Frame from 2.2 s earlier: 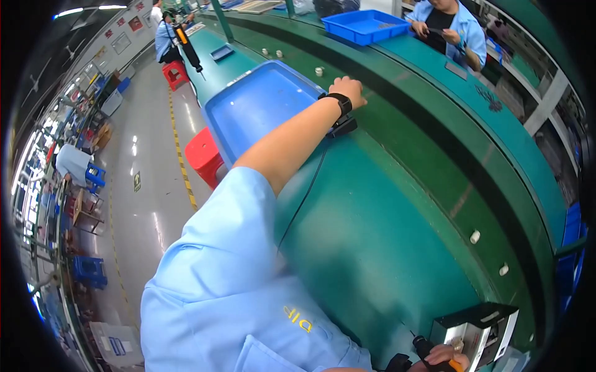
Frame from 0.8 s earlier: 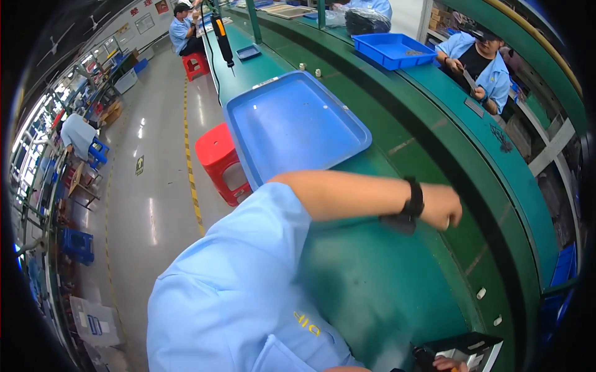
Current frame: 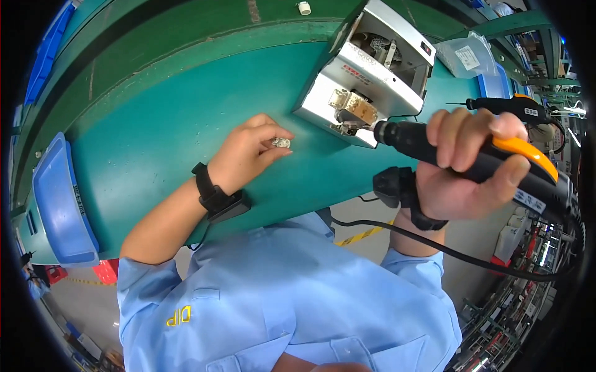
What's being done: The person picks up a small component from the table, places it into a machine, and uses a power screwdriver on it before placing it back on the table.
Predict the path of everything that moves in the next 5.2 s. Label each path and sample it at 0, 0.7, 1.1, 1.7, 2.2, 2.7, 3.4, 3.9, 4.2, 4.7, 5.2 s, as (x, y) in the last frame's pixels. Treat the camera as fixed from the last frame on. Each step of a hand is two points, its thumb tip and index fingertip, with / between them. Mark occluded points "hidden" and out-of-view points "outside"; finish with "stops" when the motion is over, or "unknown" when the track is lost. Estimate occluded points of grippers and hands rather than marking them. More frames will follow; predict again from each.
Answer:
black and orange power screwdriver: (480, 158) (422, 78) (344, 128) (327, 125) (453, 129) (409, 126) (337, 135) (402, 170) (406, 159) (455, 187) (468, 142)
small white cylindrical component: (282, 143) (283, 141) (288, 144) (295, 146) (292, 150) (300, 149) (304, 148) (221, 28) (191, 32) stops
small white cylindrical component: (37, 153) (37, 153) (37, 153) (37, 153) (37, 153) (37, 153) (37, 153) (37, 153) (37, 153) (102, 68) (277, 146)
left hand: (285, 153)/(291, 139) (282, 149)/(286, 134) (288, 155)/(291, 139) (291, 157)/(292, 143) (293, 159)/(293, 147) (293, 159)/(300, 145) (295, 157)/(300, 145) (210, 41)/(203, 33) (74, 68)/(74, 68) (99, 67)/(98, 65) (280, 155)/(285, 142)
right hand: (527, 183)/(500, 124) (460, 29)/(413, 22) (379, 121)/(329, 88) (313, 122)/(307, 95) (528, 160)/(478, 87) (473, 110)/(415, 83) (321, 142)/(328, 101) (490, 212)/(457, 138) (477, 181)/(459, 131) (505, 209)/(477, 142) (506, 144)/(467, 93)

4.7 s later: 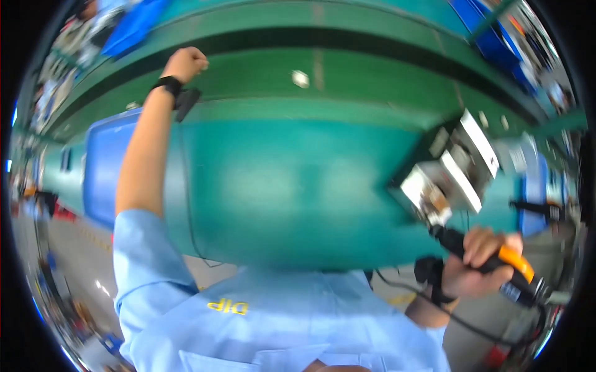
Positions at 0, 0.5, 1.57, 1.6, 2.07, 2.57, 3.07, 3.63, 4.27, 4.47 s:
black and orange power screwdriver: (486, 260) (500, 235) (444, 218) (443, 219) (459, 229) (492, 223) (485, 223) (492, 197) (441, 219) (431, 222)
small white cylindrical component: (204, 65) (369, 205) (375, 210) (375, 210) (372, 208) (368, 210) (365, 207) (365, 211) (375, 209) (375, 209)
left hand: (205, 63)/(203, 61) (363, 212)/(371, 203) (372, 217)/(378, 208) (372, 217)/(378, 208) (373, 218)/(377, 207) (371, 219)/(374, 210) (371, 213)/(377, 208) (367, 219)/(376, 209) (372, 216)/(378, 207) (372, 216)/(378, 206)
right hand: (511, 276)/(505, 235) (520, 238)/(507, 203) (448, 220)/(442, 191) (444, 219)/(441, 191) (484, 250)/(463, 207) (525, 231)/(505, 193) (512, 259)/(494, 213) (522, 220)/(495, 192) (450, 219)/(440, 190) (437, 216)/(424, 192)

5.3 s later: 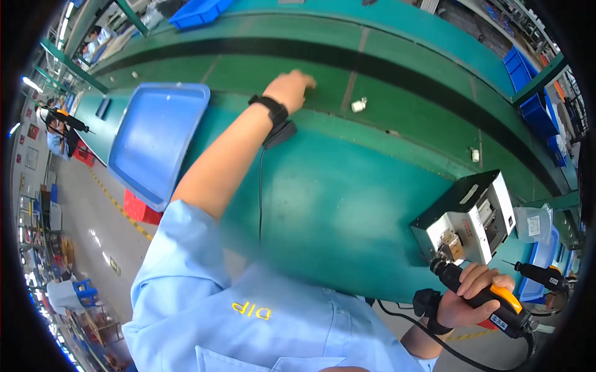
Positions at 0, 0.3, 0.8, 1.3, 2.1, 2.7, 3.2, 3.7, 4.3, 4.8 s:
black and orange power screwdriver: (482, 296) (496, 302) (502, 284) (476, 269) (453, 253) (496, 278) (488, 250) (450, 263) (445, 266) (436, 260)
small white cylindrical component: (361, 152) (378, 161) (421, 239) (407, 238) (394, 233) (409, 239) (400, 237) (391, 235) stops
left hand: (305, 97)/(314, 84) (351, 156)/(356, 150) (377, 235)/(390, 228) (385, 244)/(393, 236) (385, 244)/(392, 235) (384, 246)/(395, 235) (383, 242)/(392, 235) (385, 245)/(392, 237) stops
right hand: (495, 311)/(498, 278) (518, 316)/(522, 284) (515, 285)/(505, 260) (501, 260)/(485, 243) (443, 247)/(443, 225) (519, 283)/(509, 254) (518, 241)/(496, 227) (462, 264)/(455, 237) (459, 296)/(453, 251) (444, 279)/(438, 246)

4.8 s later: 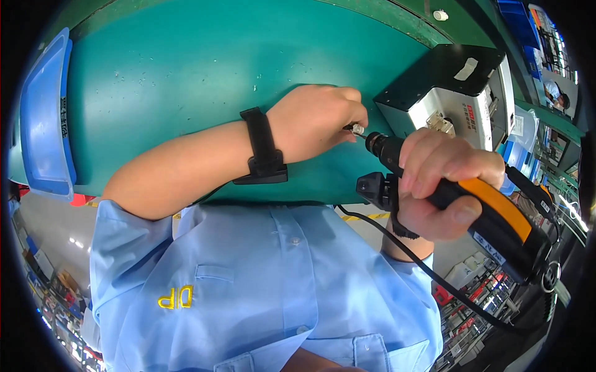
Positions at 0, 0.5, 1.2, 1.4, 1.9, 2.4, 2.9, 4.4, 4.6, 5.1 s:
black and orange power screwdriver: (458, 197) (498, 244) (489, 228) (482, 264) (451, 211) (509, 180) (467, 223) (496, 261) (509, 242) (530, 190)
small white cylindrical component: (357, 129) outside hidden hidden hidden hidden hidden hidden hidden hidden
left hand: (349, 138)/(356, 128) (332, 27)/(335, 18) outside outside (339, 93)/(360, 48) (145, 12)/outside unknown
right hand: (475, 238)/(458, 168) (512, 288)/(538, 218) (486, 261)/(533, 245) (455, 280)/(496, 305) (418, 254)/(467, 240) (511, 257)/(544, 210) (474, 243)/(512, 185) (508, 303)/(521, 248) (525, 291)/(537, 233) (559, 206)/(543, 166)

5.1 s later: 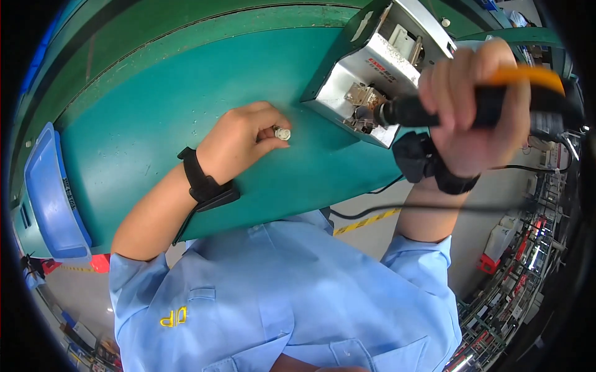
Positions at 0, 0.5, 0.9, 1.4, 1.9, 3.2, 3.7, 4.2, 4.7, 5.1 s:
black and orange power screwdriver: (480, 105) (395, 143) (337, 143) (471, 173) (470, 145) (435, 173) (431, 162) (466, 214) (498, 188) (489, 156)
small white cylindrical component: (282, 134) (281, 135) (283, 137) (286, 132) (282, 134) (296, 111) outside outside outside hidden
small white cylindrical component: (28, 144) (28, 144) (28, 144) (28, 144) (28, 144) (28, 144) (28, 144) (90, 136) (270, 140) (269, 141)
left hand: (282, 145)/(286, 130) (287, 146)/(288, 131) (289, 147)/(289, 133) (292, 144)/(292, 130) (286, 146)/(295, 128) (278, 117)/(276, 105) (63, 53)/(63, 53) (75, 60)/(75, 56) (261, 151)/(278, 135) (272, 155)/(278, 134)
right hand: (535, 102)/(479, 65) (488, 175)/(396, 91) (354, 140)/(323, 99) (544, 251)/(507, 138) (537, 169)/(487, 100) (499, 246)/(470, 134) (507, 187)/(488, 141) (499, 222)/(482, 172) (553, 237)/(532, 146) (547, 179)/(493, 109)

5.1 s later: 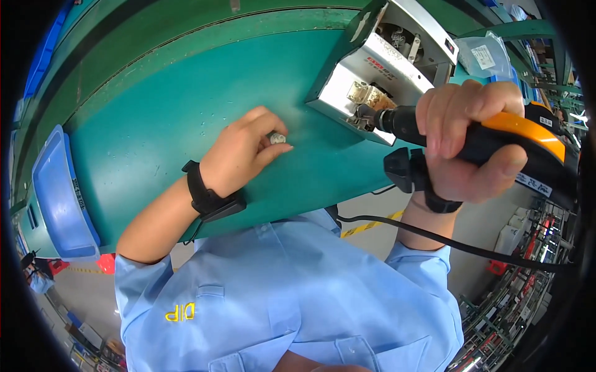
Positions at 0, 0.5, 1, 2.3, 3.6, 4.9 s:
black and orange power screwdriver: (480, 144) (412, 141) (369, 152) (448, 103) (363, 192) (461, 195)
small white cylindrical component: (277, 139) (293, 134) (298, 137) (291, 143) (308, 138) (254, 90)
left hand: (282, 151)/(287, 131) (299, 143)/(294, 129) (301, 147)/(304, 129) (299, 139)/(299, 135) (307, 146)/(312, 136) (278, 99)/(276, 89)
right hand: (537, 163)/(482, 100) (503, 173)/(420, 99) (433, 185)/(361, 115) (528, 97)/(462, 48) (416, 295)/(370, 176) (512, 248)/(490, 169)

